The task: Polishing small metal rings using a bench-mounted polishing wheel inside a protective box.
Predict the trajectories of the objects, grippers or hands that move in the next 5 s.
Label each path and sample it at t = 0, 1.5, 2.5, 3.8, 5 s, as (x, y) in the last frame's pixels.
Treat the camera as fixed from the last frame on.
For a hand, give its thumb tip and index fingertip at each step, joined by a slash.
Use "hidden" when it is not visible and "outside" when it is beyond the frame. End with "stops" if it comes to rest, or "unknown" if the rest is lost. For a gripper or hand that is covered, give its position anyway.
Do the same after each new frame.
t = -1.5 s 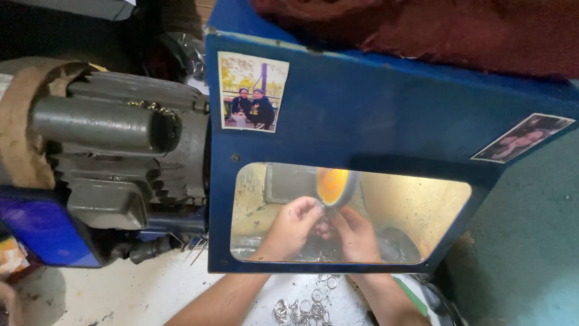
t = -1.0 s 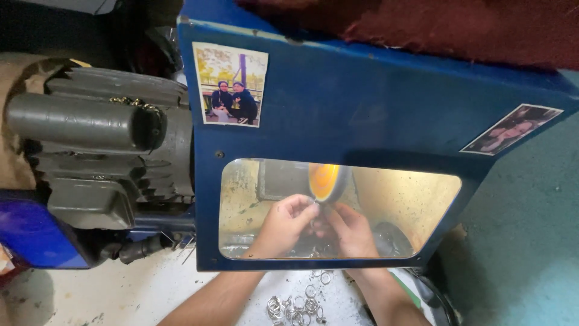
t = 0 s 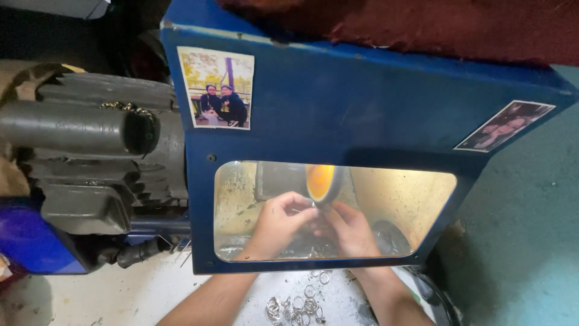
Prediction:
right hand: (321, 203)/(310, 208) (315, 217)/(316, 212) (316, 211)/(315, 208) (325, 215)/(324, 206) (325, 210)/(323, 203)

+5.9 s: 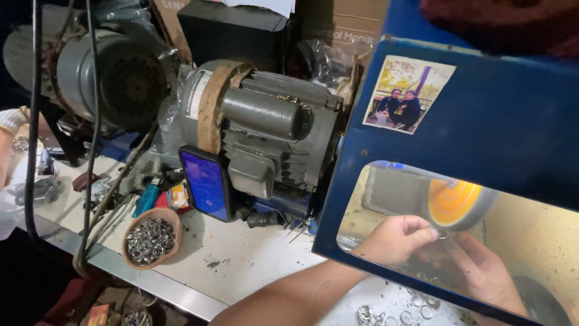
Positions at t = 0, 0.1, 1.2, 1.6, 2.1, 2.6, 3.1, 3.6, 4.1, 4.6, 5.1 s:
left hand: (438, 232)/(438, 240) (441, 232)/(441, 238) (441, 236)/(440, 245) (430, 240)/(427, 236) (428, 246)/(428, 240) (430, 238)/(431, 234) (437, 243)/(437, 233) (429, 241)/(435, 244) (434, 234)/(430, 228) (433, 230)/(433, 224) (437, 241)/(436, 236)
right hand: (444, 239)/(432, 229) (445, 237)/(433, 228) (446, 238)/(434, 242) (442, 251)/(444, 235) (437, 252)/(438, 244) (443, 248)/(439, 238) (442, 238)/(440, 234) (437, 248)/(434, 237) (429, 241)/(440, 231) (432, 233)/(438, 229) (437, 247)/(443, 239)

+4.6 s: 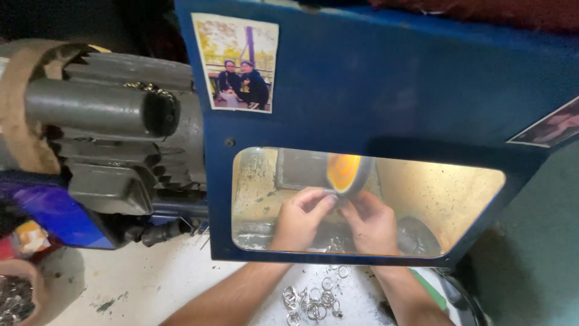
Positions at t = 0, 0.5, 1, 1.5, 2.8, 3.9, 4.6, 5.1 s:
small silver ring: (338, 197) (342, 208) (340, 198) (343, 202) (345, 198) (337, 209) (341, 201) (343, 206)
left hand: (335, 198)/(334, 192) (338, 209)/(337, 204) (338, 200)/(338, 199) (338, 205)/(341, 201) (341, 202)/(340, 197) (336, 213)/(335, 208) (340, 205)/(336, 202) (340, 212)/(337, 209)
right hand: (335, 200)/(341, 194) (340, 213)/(344, 204) (337, 204)/(343, 199) (342, 209)/(346, 202) (346, 203)/(352, 200) (338, 215)/(340, 210) (349, 203)/(345, 198) (343, 212)/(349, 198)

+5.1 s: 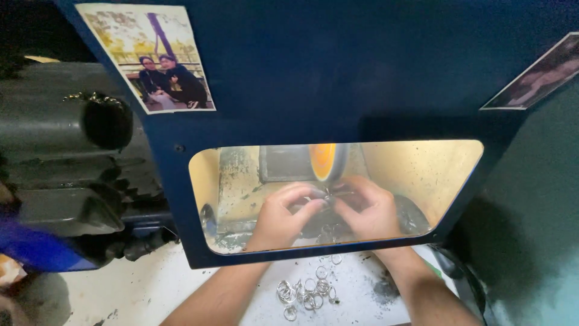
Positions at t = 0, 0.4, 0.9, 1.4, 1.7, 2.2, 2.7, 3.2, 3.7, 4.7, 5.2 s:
small silver ring: (327, 194) (325, 193) (326, 187) (327, 186) (325, 188) (327, 187) (325, 187) (323, 203) (324, 188) (324, 196) (319, 184)
left hand: (325, 201)/(322, 198) (321, 194)/(322, 195) (321, 191)/(325, 189) (322, 191)/(326, 191) (320, 191)/(324, 190) (320, 190)/(325, 190) (320, 190)/(324, 189) (320, 199)/(320, 196) (321, 190)/(319, 190) (318, 197)/(317, 195) (313, 182)/(320, 185)
right hand: (328, 200)/(333, 185) (325, 201)/(329, 187) (327, 193)/(332, 184) (331, 191)/(337, 184) (327, 192)/(332, 189) (326, 190)/(332, 184) (326, 188)/(332, 188) (319, 212)/(321, 204) (324, 193)/(322, 188) (328, 199)/(325, 197) (322, 185)/(323, 185)

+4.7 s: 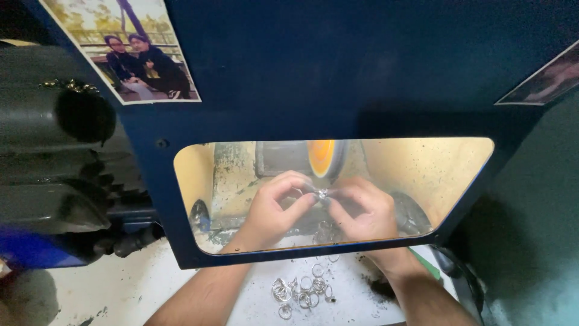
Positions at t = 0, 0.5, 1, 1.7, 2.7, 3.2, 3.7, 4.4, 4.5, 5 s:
small silver ring: (322, 195) (318, 181) (322, 185) (320, 193) (323, 194) (324, 194) (325, 187) (321, 186) stops
left hand: (316, 195)/(315, 193) (312, 180)/(319, 183) (316, 186)/(318, 186) (313, 189)/(315, 184) (319, 196)/(323, 190) (316, 198)/(314, 189) (321, 193)/(321, 191) (317, 190)/(318, 188) (320, 190)/(321, 187) (317, 183)/(320, 181)
right hand: (327, 197)/(324, 195) (320, 182)/(321, 183) (328, 194)/(327, 187) (319, 202)/(322, 190) (323, 200)/(329, 180) (323, 198)/(327, 196) (330, 193)/(330, 186) (324, 192)/(329, 185) (326, 190)/(332, 185) (320, 181)/(326, 177)

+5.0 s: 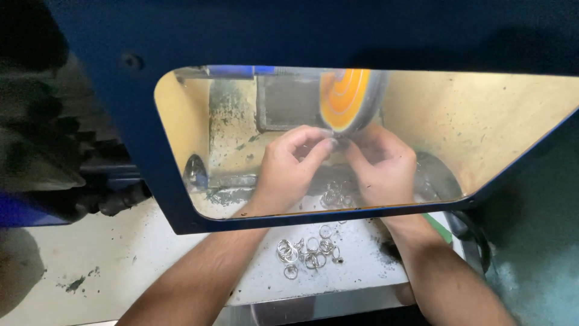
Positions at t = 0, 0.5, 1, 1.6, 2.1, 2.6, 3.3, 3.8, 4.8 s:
small silver ring: (337, 139) (337, 137) (320, 133) (323, 139) (331, 153) (331, 160) (330, 144) (331, 133) (330, 140)
left hand: (332, 140)/(335, 138) (331, 140)/(335, 138) (313, 131)/(318, 144) (319, 140)/(326, 155) (330, 154)/(329, 167) (335, 168)/(332, 152) (330, 152)/(327, 141) (329, 135)/(329, 132) (332, 148)/(330, 146)
right hand: (335, 138)/(342, 134) (338, 139)/(344, 135) (360, 188)/(364, 190) (350, 263)/(343, 244) (335, 233)/(322, 229) (327, 164)/(336, 155) (330, 150)/(329, 151) (336, 134)/(331, 142) (333, 141)/(334, 140)

